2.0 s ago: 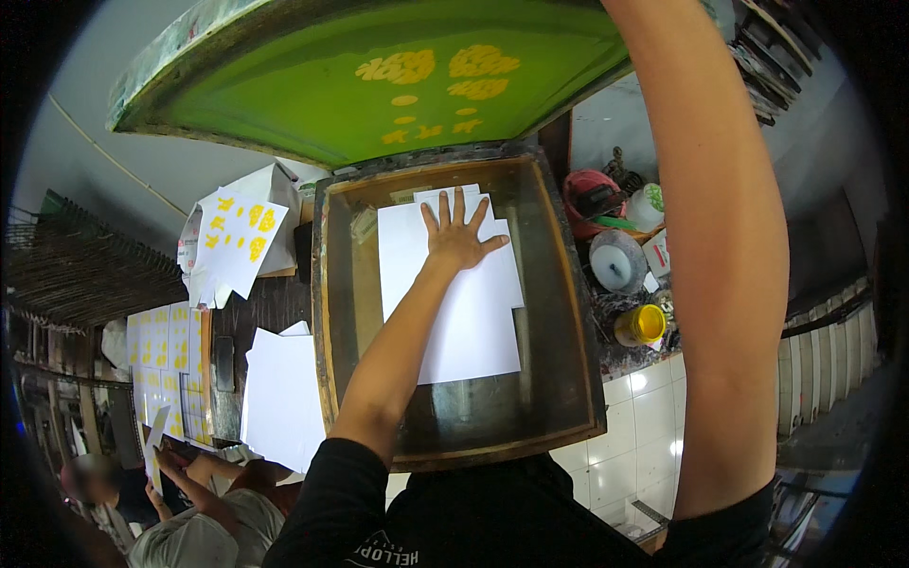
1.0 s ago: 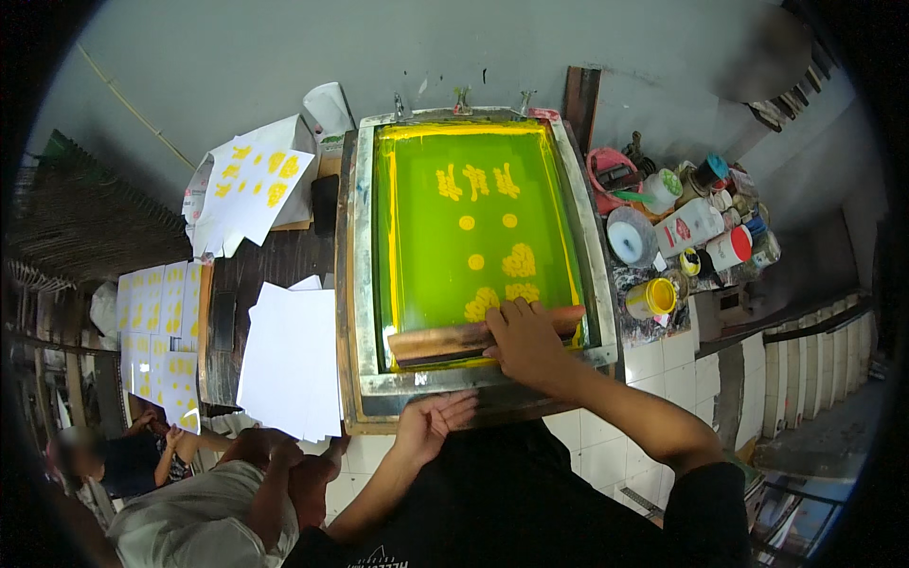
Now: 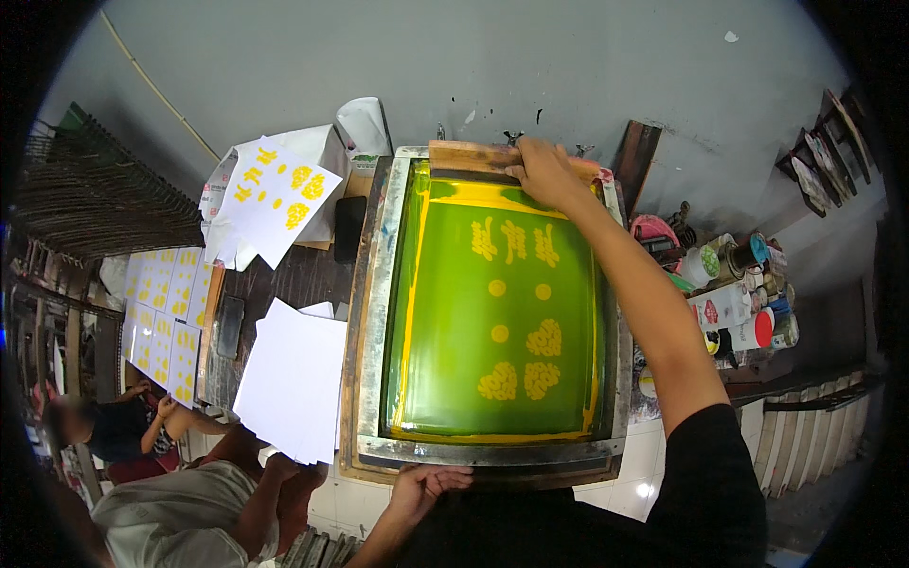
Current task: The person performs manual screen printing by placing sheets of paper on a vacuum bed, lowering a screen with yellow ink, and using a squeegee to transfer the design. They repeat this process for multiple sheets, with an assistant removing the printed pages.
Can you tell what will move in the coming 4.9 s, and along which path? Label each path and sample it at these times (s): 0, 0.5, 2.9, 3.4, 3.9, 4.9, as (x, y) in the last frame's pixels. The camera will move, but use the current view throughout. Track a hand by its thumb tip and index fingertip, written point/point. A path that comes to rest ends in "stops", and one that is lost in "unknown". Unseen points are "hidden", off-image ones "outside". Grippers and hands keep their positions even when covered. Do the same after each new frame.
hinged green mesh printing screen: (500, 305) (501, 308) hidden hidden (571, 103) (574, 101)
wooden squeegee: (511, 163) (510, 239) hidden hidden hidden hidden
white paper sheet: (291, 381) (291, 381) (302, 381) (298, 386) (382, 400) (492, 308)
left hand: (436, 463)/(459, 461) (438, 460)/(457, 460) (332, 473)/(332, 439) (320, 463)/(327, 441) (422, 436)/(400, 387) (562, 263)/(548, 223)
right hand: (512, 174)/(521, 156) (509, 250)/(521, 229) unknown

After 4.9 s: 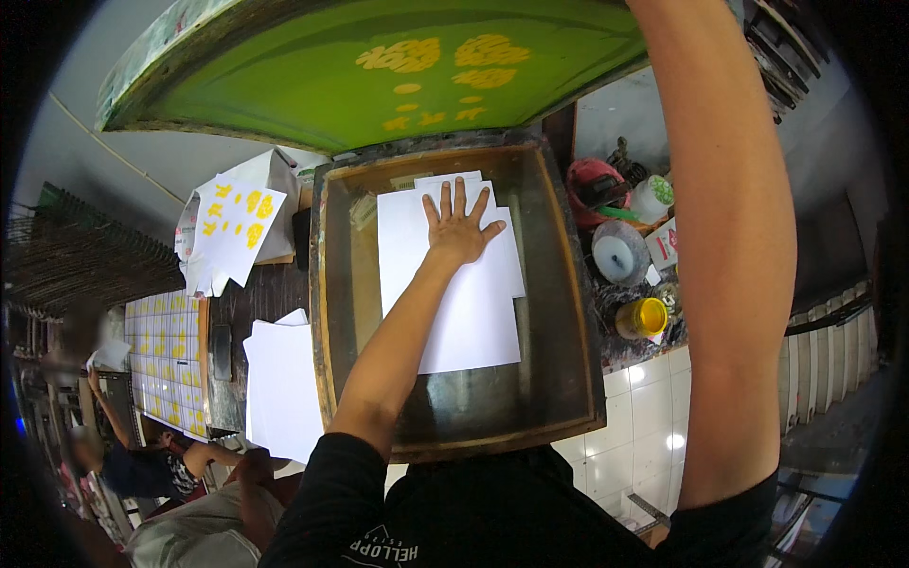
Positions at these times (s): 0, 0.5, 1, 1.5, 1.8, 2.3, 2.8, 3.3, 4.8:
hinged green mesh printing screen: (405, 68) (418, 215) (445, 280) (452, 277) (452, 278) (450, 276) (446, 276) (445, 284) hidden
wooden squeegee: hidden (386, 79) (455, 365) (447, 273) (437, 183) (432, 150) (442, 205) (460, 387) hidden
white paper sheet: (447, 281) (449, 322) hidden hidden hidden hidden hidden hidden (229, 430)
left hand: (502, 223)/(483, 190) (354, 301)/(371, 243) (420, 426)/(434, 421) (419, 433)/(446, 428) (421, 444)/(445, 442) (421, 443)/(437, 440) (421, 439)/(434, 444) (414, 430)/(438, 421) (340, 463)/(335, 425)
right hand: outside (443, 71)/(468, 54) (463, 383)/(467, 350) (453, 285)/(454, 261) (442, 197)/(441, 171) (438, 154)/(435, 137) (448, 213)/(448, 192) (471, 392)/(472, 376) unknown

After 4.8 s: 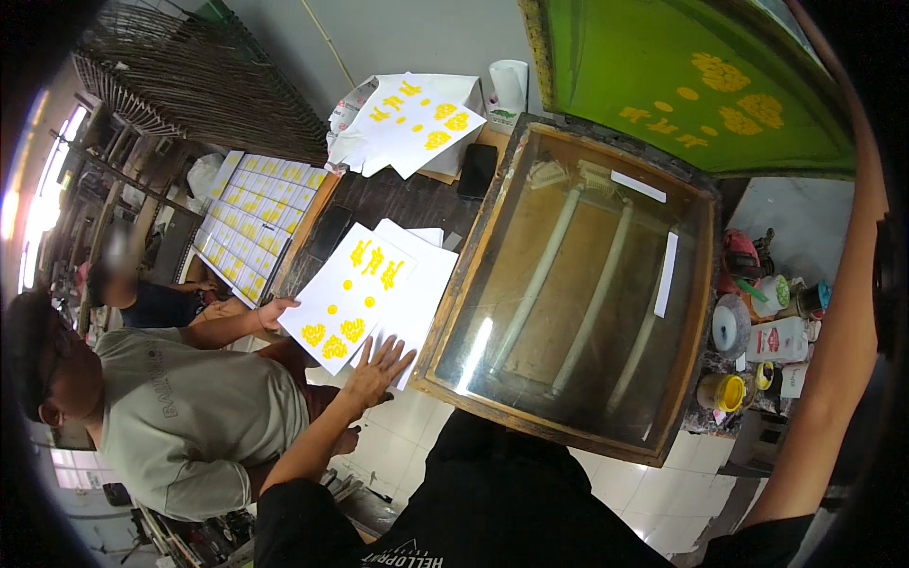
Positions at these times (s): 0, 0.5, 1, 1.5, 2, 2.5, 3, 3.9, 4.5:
hinged green mesh printing screen: hidden hidden (697, 87) (692, 83) (711, 93) (642, 265) (601, 269) stops
wooden squeegee: hidden hidden hidden hidden hidden (647, 267) (579, 346) (634, 152) (618, 261)
white paper sheet: (345, 298) (250, 290) (250, 290) hidden hidden hidden hidden hidden hidden
white paper sheet: (419, 291) (380, 292) (447, 317) (592, 279) (599, 273) hidden hidden hidden hidden
left hand: (391, 390)/(410, 352) (385, 356)/(389, 339) (478, 289)/(454, 248) (647, 262)/(647, 228) (668, 240)/(659, 205) (530, 379)/(543, 384) (507, 394)/(525, 395) (502, 405)/(525, 406) (506, 394)/(526, 402)

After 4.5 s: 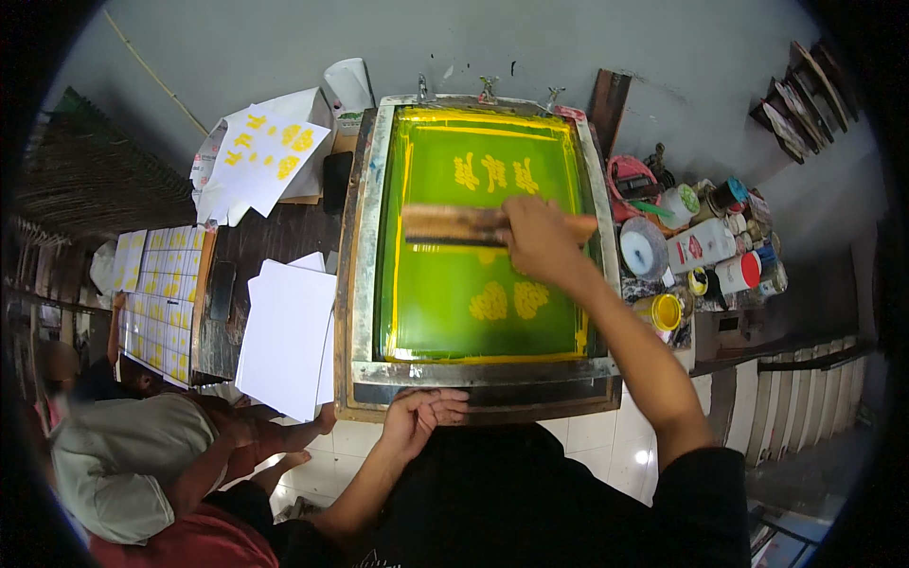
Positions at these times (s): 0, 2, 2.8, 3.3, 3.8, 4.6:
hinged green mesh printing screen: (486, 239) hidden hidden (518, 33) (518, 24) (498, 239)
wooden squeegee: (497, 227) hidden hidden hidden hidden (506, 250)
white paper sheet: (286, 338) (292, 338) (359, 340) (408, 311) (478, 247) hidden
left hand: (431, 394)/(454, 394) (349, 426)/(326, 375) (439, 404)/(441, 378) (464, 260)/(441, 218) (543, 199)/(525, 164) (433, 378)/(451, 389)

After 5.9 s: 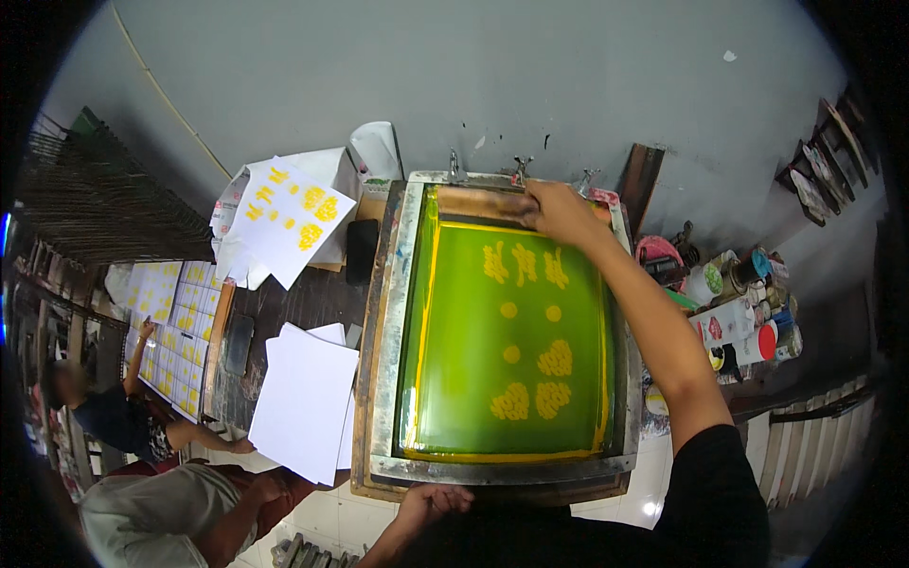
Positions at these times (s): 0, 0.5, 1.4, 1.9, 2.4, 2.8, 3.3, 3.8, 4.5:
left hand: (446, 490)/(466, 492) (448, 482)/(455, 478) (440, 484)/(444, 482) (436, 477)/(441, 480) (432, 479)/(438, 485) (443, 479)/(449, 484) (449, 474)/(458, 490) stops
right hand: (524, 227)/(528, 201) (525, 231)/(509, 211) (516, 221)/(507, 207) (520, 224)/(510, 210) (527, 224)/(519, 210) (535, 207)/(538, 192) (522, 209)/(520, 191) (518, 209)/(513, 190) (518, 221)/(518, 195)

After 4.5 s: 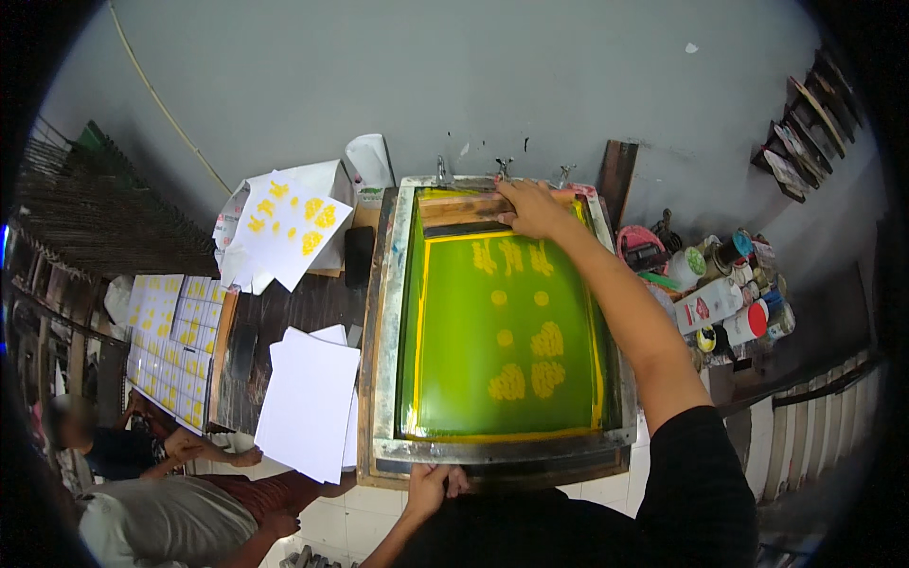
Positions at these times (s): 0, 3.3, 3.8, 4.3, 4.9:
hinged green mesh printing screen: (503, 315) hidden hidden (545, 136) (542, 138)
white paper sheet: (307, 403) (319, 406) (319, 411) (398, 416) (477, 340)
left hand: (451, 459)/(460, 475) (349, 475)/(350, 465) (337, 466)/(336, 471) (462, 476)/(465, 468) (536, 312)/(524, 270)

